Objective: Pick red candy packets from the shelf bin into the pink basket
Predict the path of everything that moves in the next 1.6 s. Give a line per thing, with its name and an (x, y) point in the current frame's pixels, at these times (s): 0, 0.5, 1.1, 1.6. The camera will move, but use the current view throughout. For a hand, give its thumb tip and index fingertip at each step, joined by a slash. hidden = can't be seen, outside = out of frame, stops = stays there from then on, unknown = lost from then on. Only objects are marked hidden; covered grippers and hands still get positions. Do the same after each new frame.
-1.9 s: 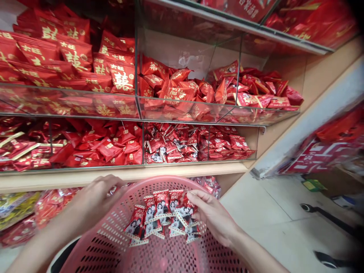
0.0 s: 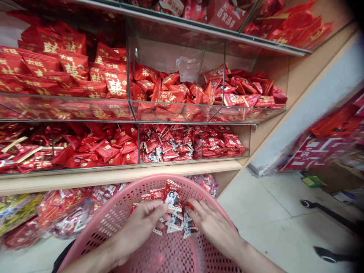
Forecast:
red candy packet with couple picture: (172, 197) (171, 198) (175, 201) (190, 202)
left hand: (173, 203)/(173, 217) (171, 205)/(172, 216) (174, 208)/(176, 219) (190, 205)/(194, 216)
right hand: (201, 217)/(186, 211) (199, 220)/(197, 223) (198, 221)/(191, 222) (212, 226)/(207, 228)

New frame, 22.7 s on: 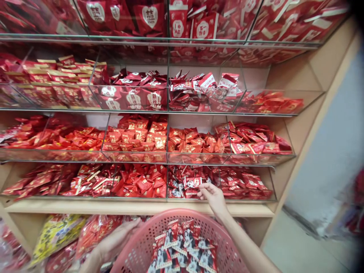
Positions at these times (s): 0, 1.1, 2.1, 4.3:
pink perforated basket: (181, 258) (192, 254) (192, 254) hidden
red and white candy packet: (194, 183) (179, 215) (262, 141) (241, 149)
left hand: (141, 218)/(148, 226) (180, 219)/(180, 212) (150, 209)/(150, 198) unknown
right hand: (199, 187)/(200, 188) (190, 218)/(192, 215) (267, 144)/(270, 146) (198, 183)/(194, 181)

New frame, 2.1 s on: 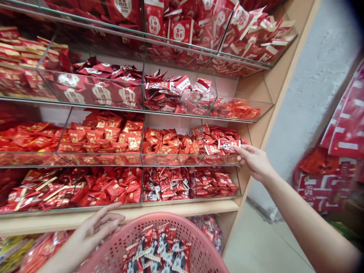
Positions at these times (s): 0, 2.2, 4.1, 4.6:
pink perforated basket: (156, 258) hidden outside (139, 272)
red and white candy packet: (229, 145) (213, 152) stops
red candy packet with couple picture: hidden (171, 187) (165, 205) (141, 247)
right hand: (232, 147)/(236, 149) (175, 186)/(171, 184) (174, 203)/(174, 209) (155, 263)/(148, 262)

